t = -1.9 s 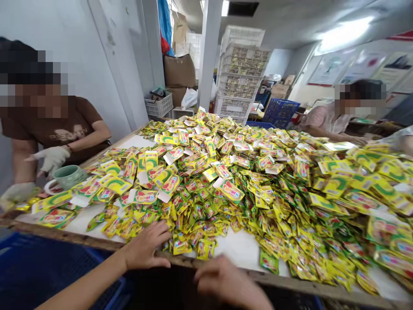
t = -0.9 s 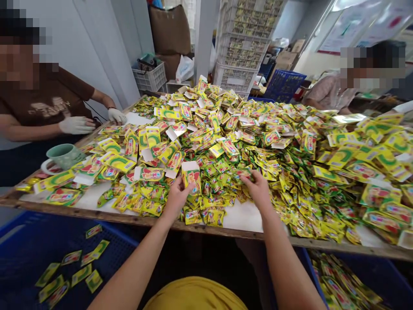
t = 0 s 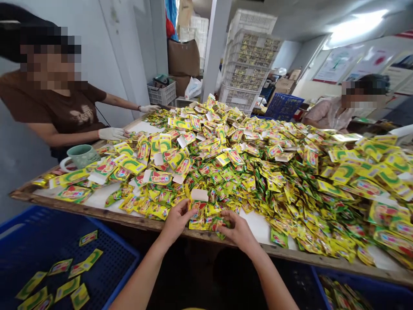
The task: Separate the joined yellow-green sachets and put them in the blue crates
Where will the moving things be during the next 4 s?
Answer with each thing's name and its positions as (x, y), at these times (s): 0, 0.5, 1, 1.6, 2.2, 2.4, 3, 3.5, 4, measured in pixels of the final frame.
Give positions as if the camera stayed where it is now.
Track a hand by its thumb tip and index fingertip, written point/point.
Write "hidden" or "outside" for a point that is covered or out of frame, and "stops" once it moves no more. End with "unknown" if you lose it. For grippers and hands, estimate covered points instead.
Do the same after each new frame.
yellow-green carton: (198, 210) (199, 210) (222, 218) (222, 221) (219, 216) (223, 218) (224, 215) (222, 215) (225, 223)
yellow-green sachet: hidden (246, 222) (259, 221) (257, 212) (236, 216) hidden hidden hidden hidden
left hand: (197, 210)/(197, 205) (197, 209)/(195, 206) (219, 221)/(217, 216) (220, 221)/(217, 224) (219, 218)/(218, 222) (220, 220)/(218, 226) (230, 219)/(228, 217) (229, 222)/(228, 214) (221, 216)/(225, 214)
right hand: (220, 227)/(221, 215) (241, 225)/(242, 221) (261, 218)/(264, 220) (252, 210)/(257, 205) (231, 215)/(228, 204) (230, 215)/(226, 213) (230, 212)/(223, 208) (225, 217)/(223, 216) (236, 213)/(230, 217)

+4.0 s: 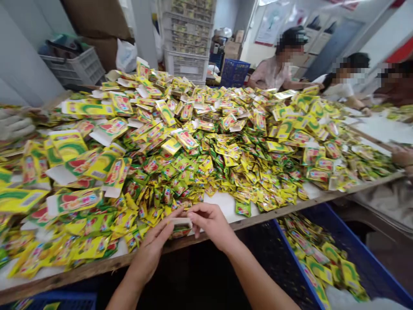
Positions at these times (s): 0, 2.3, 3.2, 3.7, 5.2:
yellow-green carton: (117, 174) (117, 174) (117, 174) (117, 174) (127, 200)
yellow-green sachet: hidden hidden (198, 206) (203, 198) (193, 211)
left hand: (175, 222)/(183, 213) outside (183, 207)/(189, 199) (191, 203)/(190, 206) (125, 208)/(125, 201)
right hand: (190, 212)/(187, 216) (208, 204)/(211, 199) (201, 208)/(196, 195) (204, 193)/(208, 187) (197, 213)/(191, 210)

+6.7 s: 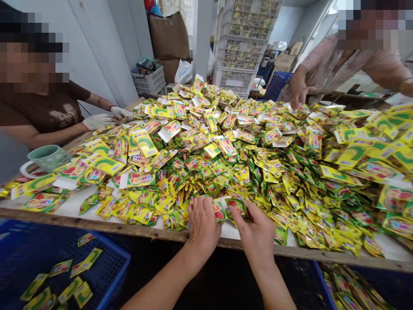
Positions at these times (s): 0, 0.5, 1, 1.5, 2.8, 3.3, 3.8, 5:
yellow-green carton: (219, 210) (216, 217) (214, 216) (213, 221) (216, 225) (153, 244) hidden hidden
yellow-green sachet: (236, 207) (220, 203) hidden hidden hidden hidden hidden hidden
yellow-green sachet: hidden hidden hidden hidden hidden hidden (250, 226) (243, 211)
left hand: (214, 213)/(214, 207) (224, 220)/(220, 212) (221, 220)/(222, 206) (209, 211)/(219, 207) (211, 229)/(222, 222) (159, 230)/(161, 219) unknown
right hand: (234, 205)/(235, 201) (228, 203)/(223, 200) (221, 209)/(213, 209) (228, 214)/(223, 212) (232, 231)/(225, 221) (278, 226)/(275, 219) (257, 223)/(259, 222) (242, 215)/(244, 218)

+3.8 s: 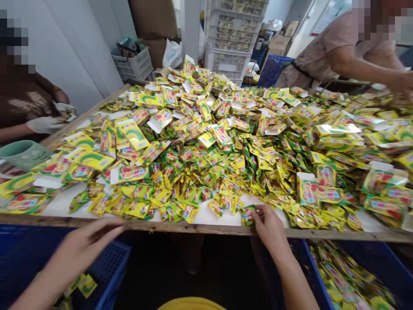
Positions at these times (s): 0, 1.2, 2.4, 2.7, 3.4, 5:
yellow-green carton: hidden (186, 183) (234, 213) (229, 213) (228, 213) hidden
yellow-green sachet: (249, 215) (243, 202) (238, 204) hidden hidden hidden
right hand: (256, 212)/(257, 211) (242, 207)/(245, 209) (243, 212)/(236, 209) (235, 215)/(233, 218) (236, 204)/(233, 200) (238, 209)/(232, 206)

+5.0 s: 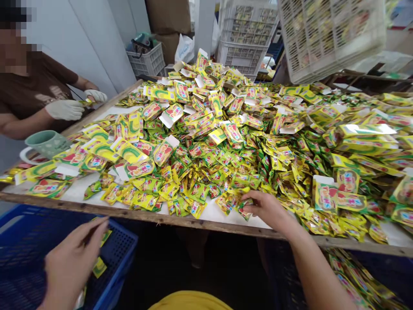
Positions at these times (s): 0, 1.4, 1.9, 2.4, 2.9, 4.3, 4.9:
yellow-green carton: (164, 152) (224, 198) (223, 201) (222, 206) (221, 205) (222, 209) (221, 211)
yellow-green sachet: (245, 208) (244, 188) (227, 191) (226, 192) hidden hidden hidden
left hand: (123, 219)/(123, 212) (223, 205)/(221, 182) (227, 208)/(225, 194) (230, 202)/(231, 192) (232, 206)/(232, 192) (223, 195)/(223, 189) (224, 207)/(225, 202)
right hand: (244, 206)/(237, 203) (240, 188)/(242, 181) (235, 192)/(227, 187) (232, 189)/(231, 191) (231, 195)/(226, 198) (231, 194)/(226, 192) (228, 206)/(225, 201)

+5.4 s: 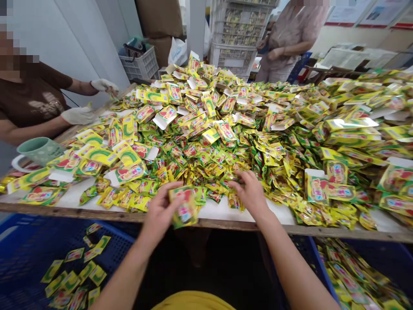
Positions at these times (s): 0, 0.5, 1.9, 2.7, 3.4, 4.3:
yellow-green carton: (129, 173) (129, 173) (231, 205) (230, 206) (233, 210) (229, 205)
yellow-green sachet: hidden (236, 202) (262, 200) hidden hidden hidden
left hand: (182, 198)/(182, 187) (84, 227)/(85, 224) (238, 203)/(233, 187) (237, 210)/(230, 210) (236, 208)/(236, 199) (231, 194)/(233, 188)
right hand: (231, 182)/(233, 177) (231, 201)/(237, 200) (253, 198)/(255, 193) (239, 198)/(235, 206) (244, 205)/(240, 203) (235, 195)/(233, 192)

